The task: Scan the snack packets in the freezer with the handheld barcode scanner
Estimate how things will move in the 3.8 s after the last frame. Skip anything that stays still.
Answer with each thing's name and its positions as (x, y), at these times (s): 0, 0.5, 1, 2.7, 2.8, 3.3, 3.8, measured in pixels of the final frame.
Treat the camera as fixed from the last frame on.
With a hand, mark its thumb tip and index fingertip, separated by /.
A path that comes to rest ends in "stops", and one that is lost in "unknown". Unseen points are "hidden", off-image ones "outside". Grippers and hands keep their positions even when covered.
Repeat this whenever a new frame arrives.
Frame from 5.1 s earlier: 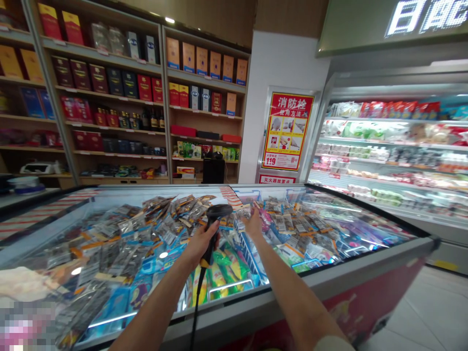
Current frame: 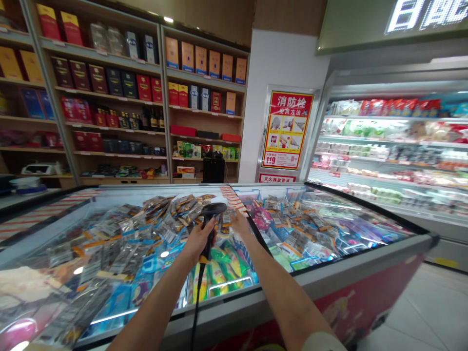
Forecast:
black handheld barcode scanner: (210, 217) (219, 217) (232, 219) (207, 216) (208, 215) (224, 212) (223, 216)
clear snack packet with orange trim: hidden (294, 221) (292, 225) (219, 222) (218, 222) hidden hidden
left hand: (217, 218)/(215, 231) (225, 218)/(225, 230) (238, 221)/(237, 232) (211, 219)/(212, 231) (212, 218)/(213, 230) (229, 215)/(228, 227) (227, 217)/(226, 229)
right hand: (231, 216)/(233, 209) (286, 223)/(297, 216) (285, 229)/(297, 218) (222, 208)/(230, 201) (219, 208)/(227, 201) (273, 217)/(279, 218) unknown

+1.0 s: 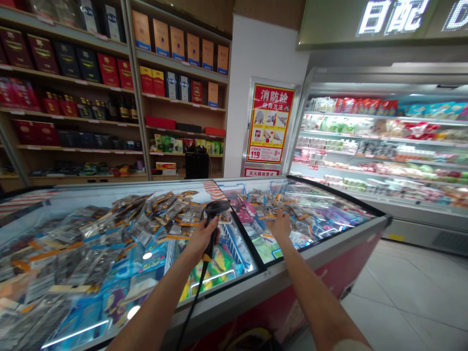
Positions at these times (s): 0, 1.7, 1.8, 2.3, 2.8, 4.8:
black handheld barcode scanner: (213, 215) (185, 214) (186, 213) (205, 209) (203, 213) (202, 206)
clear snack packet with orange trim: (273, 216) (202, 218) (200, 219) hidden hidden hidden
clear snack packet with orange trim: hidden hidden hidden (259, 210) hidden (227, 220)
left hand: (219, 216)/(218, 228) (190, 216)/(191, 229) (191, 215)/(193, 228) (209, 211)/(209, 223) (207, 214)/(207, 226) (205, 209)/(206, 221)
right hand: (268, 221)/(278, 210) (204, 204)/(213, 197) (201, 204)/(209, 197) (256, 210)/(262, 211) unknown

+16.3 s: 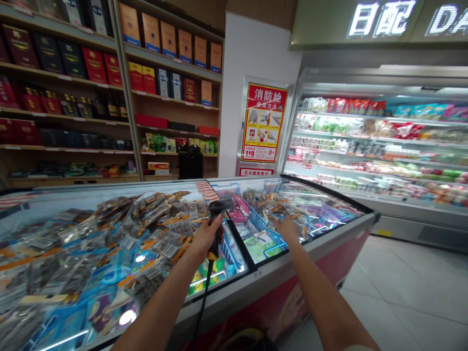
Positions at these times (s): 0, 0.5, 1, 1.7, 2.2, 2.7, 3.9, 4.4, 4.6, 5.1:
black handheld barcode scanner: (216, 214) (211, 212) (205, 213) (198, 213) (214, 213) (217, 214) (205, 215) (196, 215) (193, 214) (205, 213)
clear snack packet with orange trim: (278, 219) (246, 206) (232, 206) (212, 213) hidden hidden hidden hidden hidden hidden
clear snack packet with orange trim: hidden hidden hidden hidden (290, 223) (258, 214) hidden (212, 214) hidden hidden
left hand: (223, 215)/(222, 227) (218, 213)/(218, 223) (212, 214)/(210, 226) (205, 214)/(204, 226) (222, 214)/(220, 226) (224, 215)/(222, 228) (211, 215)/(209, 227) (203, 215)/(201, 228) (201, 215)/(200, 228) (212, 214)/(210, 225)
right hand: (275, 222)/(281, 220) (250, 208)/(252, 206) (235, 208)/(236, 205) (215, 210)/(211, 206) (287, 218)/(289, 217) (264, 217)/(260, 212) unknown

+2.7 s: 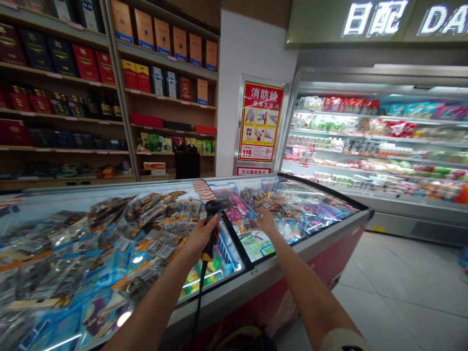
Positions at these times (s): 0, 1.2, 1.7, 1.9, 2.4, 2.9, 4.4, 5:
black handheld barcode scanner: (213, 214) (201, 215) (191, 215) (189, 214) (201, 213) (202, 214) (189, 214) (189, 215)
clear snack packet with orange trim: (255, 213) hidden (208, 213) hidden hidden hidden hidden hidden
clear snack packet with orange trim: hidden hidden hidden hidden (262, 210) (255, 213) (204, 211) (212, 211)
left hand: (220, 214)/(218, 227) (207, 215)/(205, 227) (199, 215)/(197, 228) (197, 215)/(196, 228) (208, 213)/(206, 225) (211, 213)/(207, 224) (196, 214)/(196, 228) (196, 214)/(195, 228)

